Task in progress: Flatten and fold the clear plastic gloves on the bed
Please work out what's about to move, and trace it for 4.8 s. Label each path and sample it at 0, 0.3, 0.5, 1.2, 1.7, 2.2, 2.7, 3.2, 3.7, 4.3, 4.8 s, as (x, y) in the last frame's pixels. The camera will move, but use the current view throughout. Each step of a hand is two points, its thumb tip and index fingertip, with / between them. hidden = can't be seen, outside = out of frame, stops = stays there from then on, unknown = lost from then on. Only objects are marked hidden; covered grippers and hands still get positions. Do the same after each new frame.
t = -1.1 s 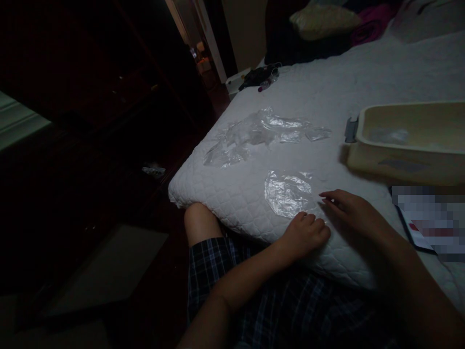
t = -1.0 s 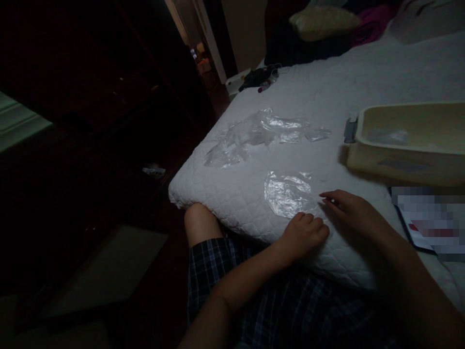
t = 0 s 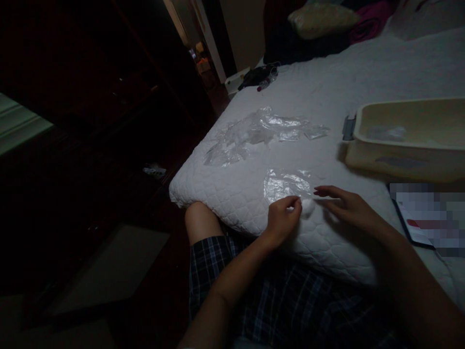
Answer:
clear plastic glove: (291, 189) (290, 188) (293, 189) (294, 189) (294, 190) (291, 195) (290, 196) (293, 200) (293, 202) (279, 199) (281, 199)
left hand: (299, 202)/(302, 199) (297, 201)/(299, 199) (295, 199)/(297, 197) (291, 201)/(290, 199) (291, 204)/(291, 202) (276, 192)/(277, 188) (265, 180)/(267, 182) (269, 185)/(270, 182) (266, 187)/(271, 184) (265, 188)/(270, 185) (267, 183)/(268, 178)
right hand: (322, 200)/(314, 192) (313, 206)/(307, 197) (313, 205)/(306, 198) (303, 211)/(301, 213) (307, 213)/(300, 213) (307, 206)/(302, 205) (311, 185)/(312, 187) (307, 187)/(309, 185) (310, 189)/(310, 187) (286, 202)/(284, 186) (281, 212)/(282, 195)

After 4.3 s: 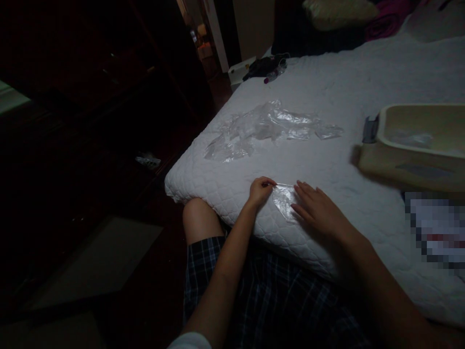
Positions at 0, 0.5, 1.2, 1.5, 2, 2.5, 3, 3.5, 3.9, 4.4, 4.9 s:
clear plastic glove: (286, 201) (288, 201) (300, 204) (301, 204) (301, 205) (299, 203) (299, 204) (296, 204) (295, 207) stops
left hand: (270, 187)/(276, 185) (275, 183)/(276, 178) (273, 185)/(269, 185) (279, 197)/(274, 198) (279, 201)/(276, 190) (277, 199)/(277, 192) (277, 200)/(276, 198) (277, 201)/(275, 199) (275, 200)/(275, 198) (275, 201)/(280, 201) (278, 206)/(280, 210)
right hand: (296, 205)/(293, 188) (288, 215)/(288, 197) (328, 199)/(330, 195) (321, 203)/(326, 198) (319, 205)/(325, 197) (321, 201)/(323, 196) (316, 202)/(321, 199) (308, 199)/(313, 178) (309, 200)/(307, 187) (318, 205)/(311, 203) (310, 229)/(303, 219)

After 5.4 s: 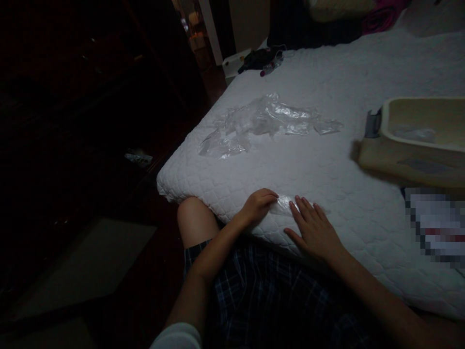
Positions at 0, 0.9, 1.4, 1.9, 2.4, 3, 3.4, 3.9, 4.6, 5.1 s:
clear plastic glove: (287, 204) (292, 205) (298, 202) (299, 198) (305, 212) (304, 215) (303, 217) (302, 219) (302, 211) (301, 204)
left hand: (271, 201)/(278, 202) (285, 219)/(285, 201) (285, 219)/(281, 200) (284, 220)/(282, 201) (295, 246)/(298, 234) (288, 216)/(293, 212) (290, 220)/(298, 216) (290, 220)/(295, 218) (294, 218)/(293, 214) (294, 207)/(291, 212)
right hand: (286, 228)/(289, 202) (297, 222)/(301, 198) (313, 218)/(318, 196) (308, 222)/(303, 205) (317, 219)/(306, 201) (317, 222)/(307, 203) (321, 228)/(305, 211) (319, 231)/(306, 211) (313, 218)/(310, 214) (308, 210)/(312, 207)

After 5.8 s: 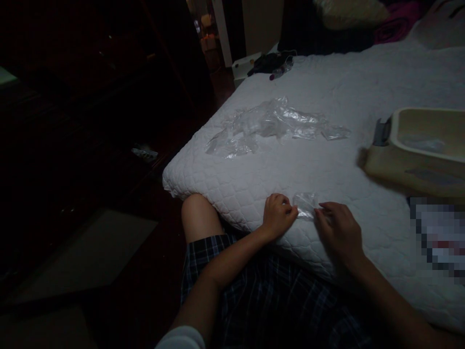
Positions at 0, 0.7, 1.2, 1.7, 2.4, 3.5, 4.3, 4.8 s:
clear plastic glove: (305, 206) (300, 205) (300, 207) (299, 207) (303, 207) (305, 211) (339, 211) outside
left hand: (297, 207)/(293, 213) (295, 206)/(291, 212) (292, 214)/(300, 204) (292, 212)/(298, 205) (292, 210)/(299, 205) (296, 212)/(293, 210) (324, 209)/(319, 210) (431, 197)/(420, 198)
right hand: (316, 213)/(317, 206) (298, 223)/(299, 199) (298, 223)/(302, 198) (300, 225)/(299, 202) (308, 224)/(302, 215) (315, 210)/(315, 210) (352, 202)/(347, 201) outside

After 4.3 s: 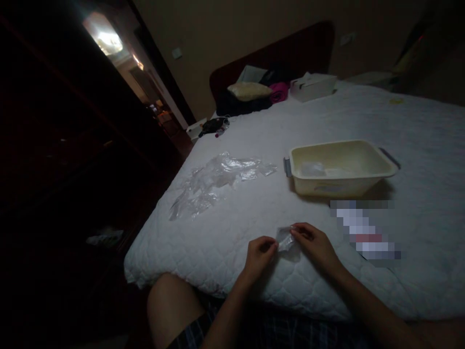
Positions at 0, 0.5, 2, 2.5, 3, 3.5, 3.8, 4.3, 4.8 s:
clear plastic glove: (287, 242) (344, 199) (338, 179) (339, 184) (338, 174) (338, 174) hidden hidden hidden
left hand: (278, 243)/(278, 244) (331, 208)/(328, 209) (356, 190)/(343, 183) (356, 192)/(344, 186) (351, 189)/(346, 186) (253, 227)/(254, 222) (236, 241)/(236, 233) (218, 209)/(220, 199) (228, 211)/(230, 211)
right hand: (291, 230)/(291, 229) (356, 187)/(357, 185) (341, 176)/(343, 180) (346, 186)/(343, 188) (338, 175)/(342, 180) (267, 216)/(262, 211) (244, 239)/(242, 226) (245, 238)/(244, 227) (246, 235)/(245, 227)

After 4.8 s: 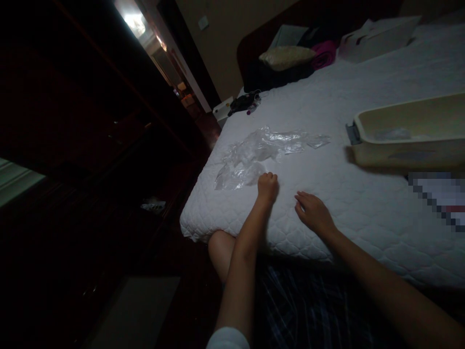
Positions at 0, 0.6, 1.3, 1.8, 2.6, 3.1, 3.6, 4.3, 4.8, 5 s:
clear plastic glove: (266, 171) (286, 200) (285, 208) (299, 202) (294, 203) (292, 213) (269, 197) (297, 214) (293, 215) (292, 211)
left hand: (274, 181)/(276, 181) (269, 191)/(267, 195) (255, 194)/(249, 192) (301, 222)/(304, 213) (295, 211)/(288, 210) (279, 203)/(279, 209) (258, 195)/(268, 198) (286, 203)/(289, 209) (287, 203)/(289, 208) (282, 199)/(285, 204)
right hand: (297, 203)/(293, 197) (294, 204)/(301, 187) (311, 197)/(309, 200) (315, 196)/(312, 200) (308, 198)/(311, 204) (303, 199)/(309, 199) (305, 200)/(310, 198) (304, 202)/(303, 203) (299, 209)/(300, 209) (303, 204)/(303, 207)

